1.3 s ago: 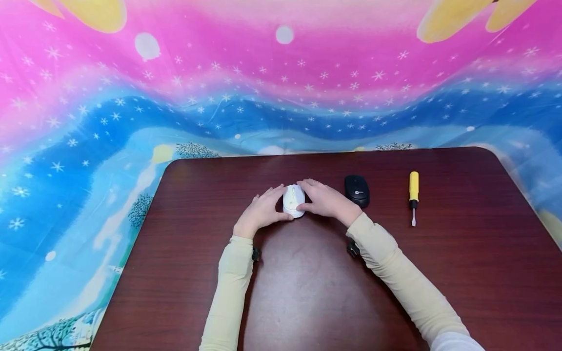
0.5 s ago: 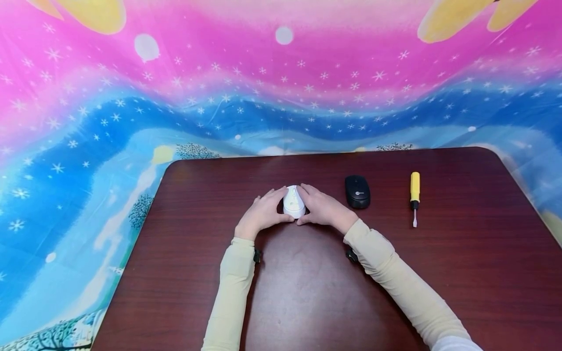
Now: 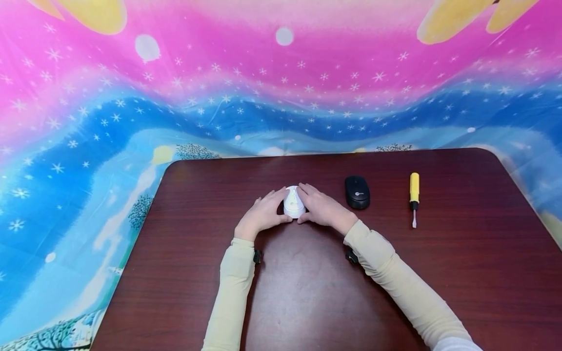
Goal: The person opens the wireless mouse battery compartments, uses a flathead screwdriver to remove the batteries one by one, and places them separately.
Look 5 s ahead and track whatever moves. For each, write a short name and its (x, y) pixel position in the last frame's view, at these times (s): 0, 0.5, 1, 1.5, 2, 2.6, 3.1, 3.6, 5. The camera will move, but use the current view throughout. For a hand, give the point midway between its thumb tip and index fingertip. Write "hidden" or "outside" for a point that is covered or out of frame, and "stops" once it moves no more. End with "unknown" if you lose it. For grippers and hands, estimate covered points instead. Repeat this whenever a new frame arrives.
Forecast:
white wireless mouse: (294, 203) (295, 196) (300, 194) (307, 193) (311, 193) (313, 195) (313, 198) (313, 197) (301, 190)
white battery cover: hidden hidden hidden (308, 182) (312, 182) (315, 183) (315, 185) (316, 181) (319, 206)
left hand: (293, 204) (294, 196) (301, 191) (307, 186) (310, 184) (313, 185) (314, 188) (313, 190) (300, 182)
right hand: (300, 203) (297, 197) (306, 187) (314, 183) (316, 183) (319, 183) (319, 185) (321, 182) (322, 204)

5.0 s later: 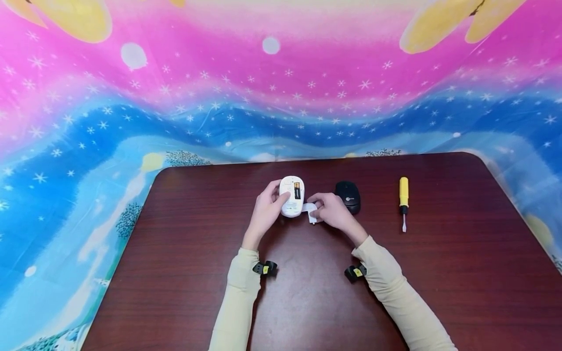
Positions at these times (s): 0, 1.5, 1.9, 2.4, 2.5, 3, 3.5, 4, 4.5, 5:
yellow-handled flathead screwdriver: (404, 201) (404, 201) (404, 201) (404, 201) (404, 201) (404, 201) (404, 201) (406, 204) (406, 204) (405, 187)
right hand: (313, 209) (339, 184) (354, 180) (368, 181) (370, 182) (384, 181) (398, 181) (410, 185) (408, 198) (409, 178)

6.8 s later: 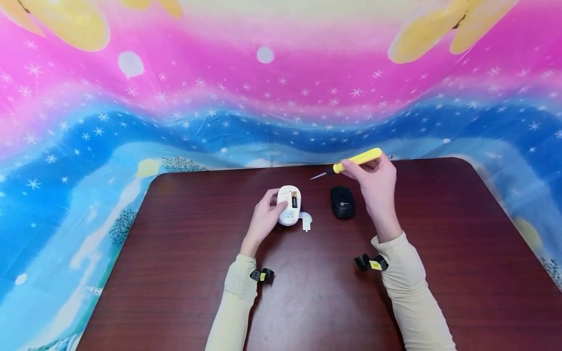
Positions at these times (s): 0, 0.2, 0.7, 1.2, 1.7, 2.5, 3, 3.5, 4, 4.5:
yellow-handled flathead screwdriver: (348, 164) (338, 168) (323, 174) (319, 176) (313, 181) (332, 172) (333, 171) (349, 173) (373, 180) (383, 190)
right hand: (353, 159) (342, 163) (328, 170) (323, 174) (316, 181) (332, 166) (332, 167) (350, 161) (376, 168) (385, 181)

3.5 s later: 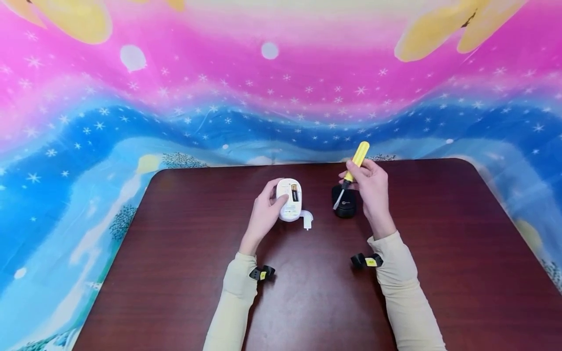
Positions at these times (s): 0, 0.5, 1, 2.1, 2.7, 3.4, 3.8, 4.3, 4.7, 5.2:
yellow-handled flathead screwdriver: (352, 173) (376, 179) (385, 190) (387, 209) stops
right hand: (352, 160) (378, 168) (387, 180) (390, 200) (353, 177) (303, 190) (300, 191) (298, 190) (297, 193) (302, 199)

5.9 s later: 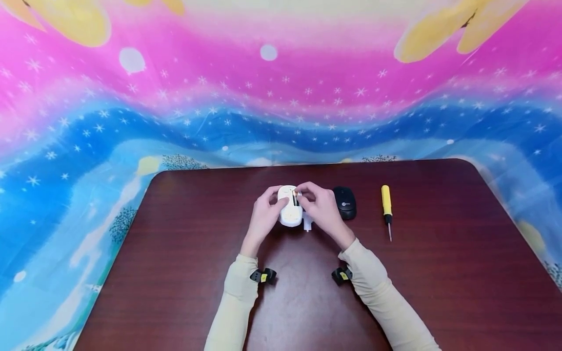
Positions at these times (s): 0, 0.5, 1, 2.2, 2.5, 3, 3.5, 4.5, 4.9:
white battery cover: (307, 222) (307, 222) (307, 222) (307, 222) (307, 222) (307, 222) (307, 222) (307, 222) (303, 205)
black and copper battery: (295, 198) (298, 202) (295, 199) (296, 198) (296, 199) (296, 196) (296, 197) (309, 217) (308, 214)
right hand: (299, 194) (302, 198) (300, 196) (298, 192) (299, 193) (297, 191) (297, 192) (308, 207) (308, 205)

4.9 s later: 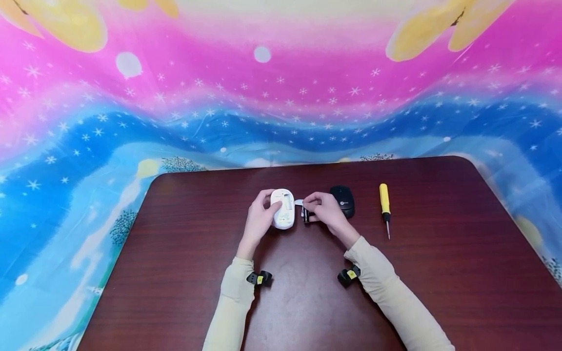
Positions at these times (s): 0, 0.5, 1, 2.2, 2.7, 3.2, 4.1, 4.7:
black and copper battery: (306, 214) (310, 223) (312, 221) (316, 225) (315, 227) (315, 227) hidden hidden
left hand: (282, 198) (283, 199) (285, 203) (279, 199) (301, 192) (326, 196) (343, 202) (343, 203)
right hand: (306, 205) (308, 213) (310, 212) (313, 208) (335, 195) (350, 194) (350, 202) (347, 203)

